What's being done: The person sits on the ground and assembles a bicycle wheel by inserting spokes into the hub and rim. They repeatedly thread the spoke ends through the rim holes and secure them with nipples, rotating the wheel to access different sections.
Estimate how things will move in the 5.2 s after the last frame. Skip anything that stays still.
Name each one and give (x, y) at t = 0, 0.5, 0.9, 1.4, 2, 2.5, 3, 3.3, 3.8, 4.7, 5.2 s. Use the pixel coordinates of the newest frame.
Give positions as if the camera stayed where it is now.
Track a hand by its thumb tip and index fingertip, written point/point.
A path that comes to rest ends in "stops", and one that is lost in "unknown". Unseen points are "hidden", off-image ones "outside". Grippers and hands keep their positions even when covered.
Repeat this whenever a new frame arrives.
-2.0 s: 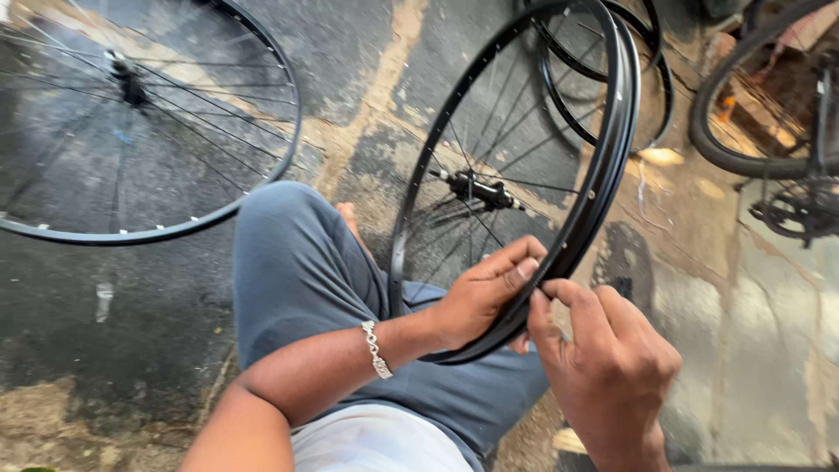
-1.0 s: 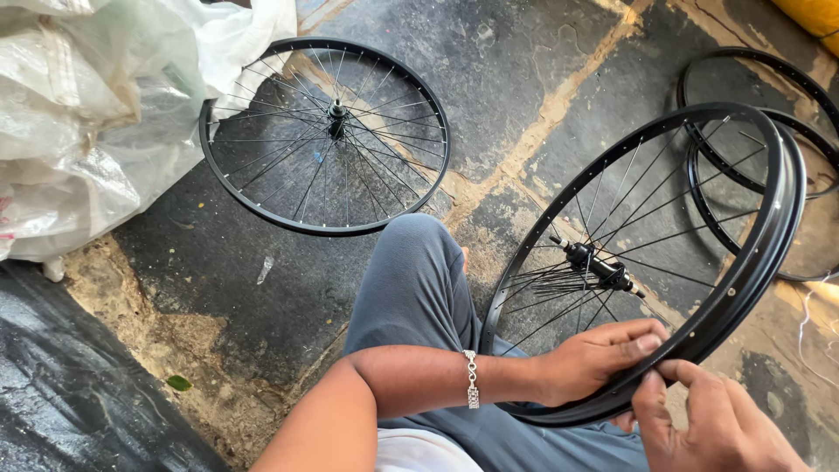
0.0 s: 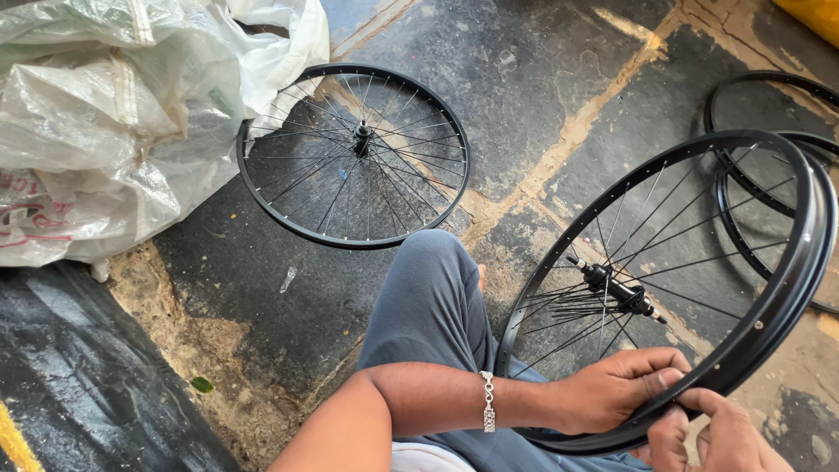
black partly laced bicycle wheel: (649, 290) (652, 293) (664, 291) (687, 304) (670, 306) (651, 303) (654, 313) (659, 316) stops
left hand: (673, 375)/(674, 403) (679, 374)/(682, 419) (647, 368)/(666, 387) (657, 366)/(676, 394) (726, 384)/(736, 427) (618, 448)/(621, 423) (634, 448)/(625, 460) (633, 439)/(639, 457) (635, 438)/(637, 456) (639, 440)/(640, 456) (644, 442)/(648, 460)
right hand: (673, 407)/(694, 395) (676, 442)/(683, 435) outside outside outside outside outside outside outside outside outside

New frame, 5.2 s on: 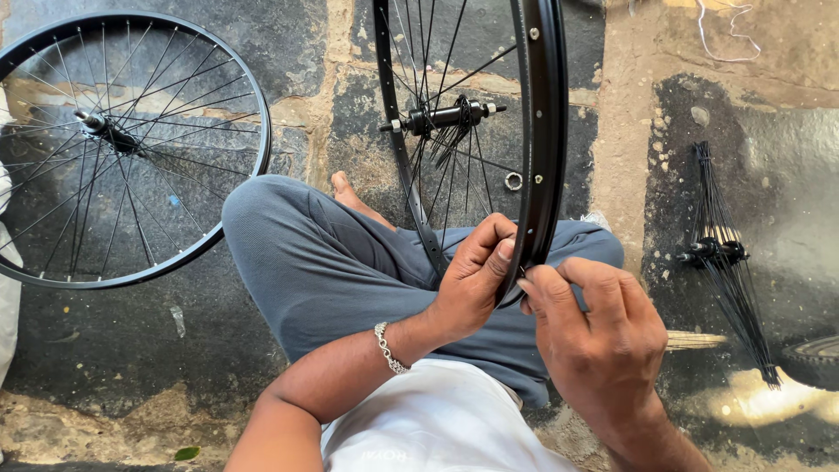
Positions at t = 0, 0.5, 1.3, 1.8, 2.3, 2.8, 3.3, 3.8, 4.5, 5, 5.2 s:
black partly laced bicycle wheel: (461, 117) (461, 116) (476, 99) (467, 96) (463, 96) (467, 95) (466, 95) (464, 96) (463, 94) (459, 105) (450, 110)
left hand: (505, 244)/(520, 254) (504, 242)/(519, 251) (522, 229)/(527, 238) (527, 217)/(532, 235) (520, 216)/(530, 229) (518, 218)/(528, 227) (524, 217)/(530, 237) (523, 220)/(528, 231) (513, 226)/(525, 225) (499, 234)/(509, 227) (484, 237)/(497, 240)
right hand: (524, 285)/(539, 270) (524, 287)/(540, 273) (543, 261)/(550, 253) (552, 214)/(552, 209) unknown

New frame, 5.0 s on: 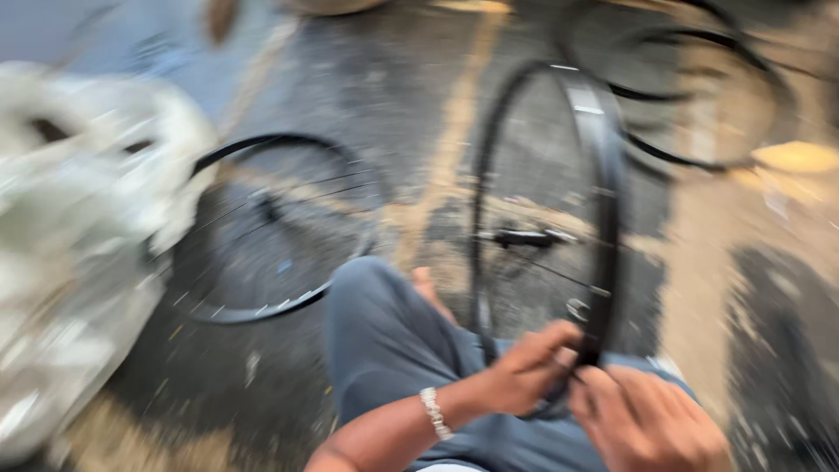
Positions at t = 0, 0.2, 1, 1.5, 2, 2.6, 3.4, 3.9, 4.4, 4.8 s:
black partly laced bicycle wheel: (544, 237) (535, 240) (545, 237) (521, 240) (528, 233) (530, 231) (560, 244) (564, 242) (579, 236) (582, 245)
left hand: (569, 353)/(579, 350) (553, 353)/(566, 360) (578, 349)/(581, 356) (534, 365)/(544, 341) (528, 361)/(547, 346) (540, 364)/(554, 348) (586, 373)/(598, 380) (586, 358)/(598, 361) (523, 292)/(509, 295) (553, 321)/(543, 347)
right hand: (593, 385)/(601, 375) (572, 395)/(582, 373) (596, 356)/(601, 355) (575, 407)/(583, 386) (579, 394)/(586, 380) (578, 395)/(589, 381) (589, 402)/(613, 392) (513, 428)/(541, 400) (567, 390)/(585, 369) (541, 394)/(545, 366)

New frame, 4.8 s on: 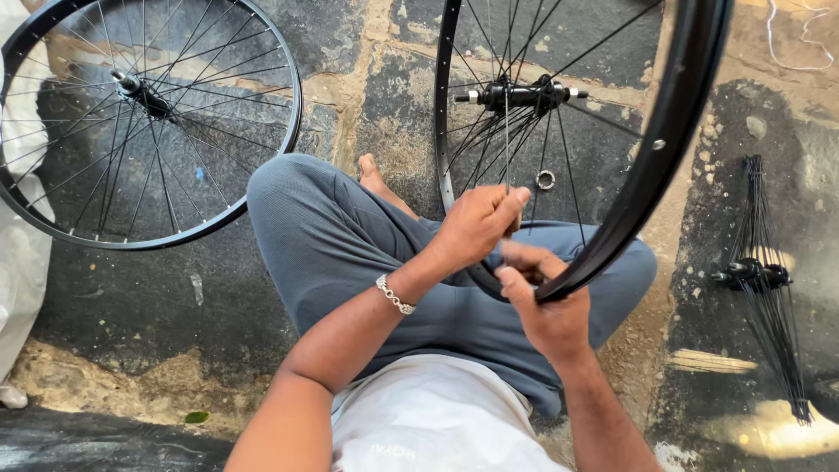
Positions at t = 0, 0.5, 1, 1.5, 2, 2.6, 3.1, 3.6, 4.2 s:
black partly laced bicycle wheel: (557, 100) (555, 106) (546, 105) (544, 107) (539, 103) (518, 100) (503, 111) (506, 109) (495, 104)
left hand: (520, 196)/(509, 224) (489, 136)/(500, 122) (489, 134)/(499, 114) (487, 143)/(499, 115) (489, 179)/(488, 174) (474, 187)/(501, 210) (508, 231)/(509, 226) (516, 251)/(516, 242) (507, 284)/(513, 285)
right hand: (507, 276)/(511, 247) (493, 279)/(494, 273) (492, 282)/(491, 275) (486, 283)/(486, 277) (498, 277)/(496, 270) (489, 277)/(486, 270) (481, 305)/(501, 278) (499, 172)/(496, 133) (497, 137)/(504, 137)

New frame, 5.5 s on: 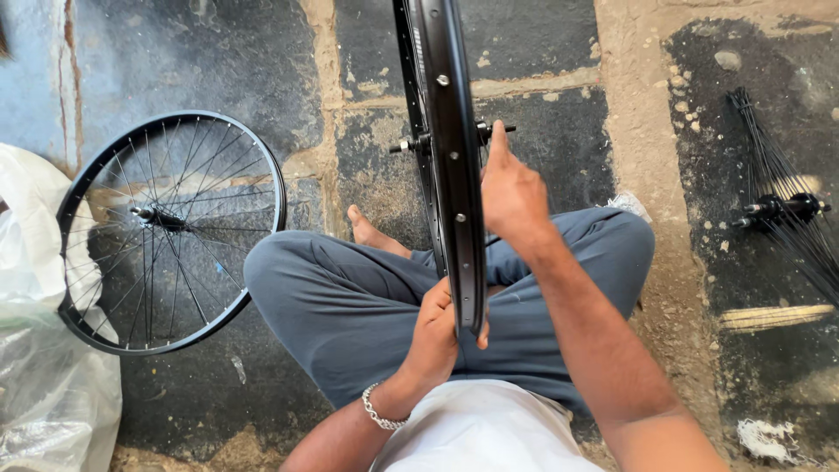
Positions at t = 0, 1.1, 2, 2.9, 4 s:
black partly laced bicycle wheel: (443, 136) (437, 138) (482, 135) (483, 124) (430, 130)
left hand: (471, 297)/(473, 303) (468, 304)/(469, 310) (491, 286)/(505, 303) (524, 252)/(510, 268) (413, 258)/(433, 266)
right hand: (476, 173)/(514, 117) (506, 192)/(485, 199) (513, 169)/(505, 155) (498, 272)/(518, 212) (525, 243)/(517, 206)

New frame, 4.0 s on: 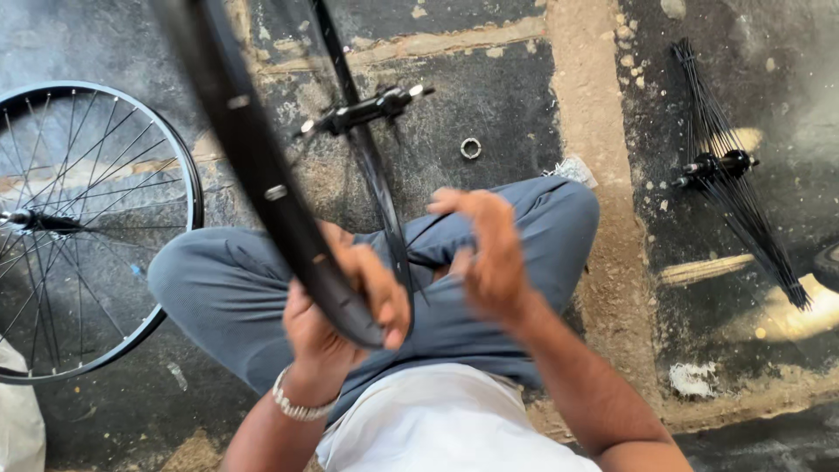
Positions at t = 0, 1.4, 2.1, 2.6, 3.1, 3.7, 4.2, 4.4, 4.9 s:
black partly laced bicycle wheel: (328, 115) hidden (303, 84) (374, 90) (333, 112) (279, 146) (282, 146) (281, 145) (288, 138)
small silver spoke nipple: hidden hidden hidden hidden hidden (482, 238) (370, 275) hidden hidden
right hand: (456, 240)/(448, 195) (553, 94)/(559, 90) (545, 113)/(552, 106) (563, 96)/(559, 99) (556, 172)/(546, 174) (490, 242)/(475, 234) (383, 284)/(379, 275) (388, 283)/(385, 270) (363, 295)/(352, 289)

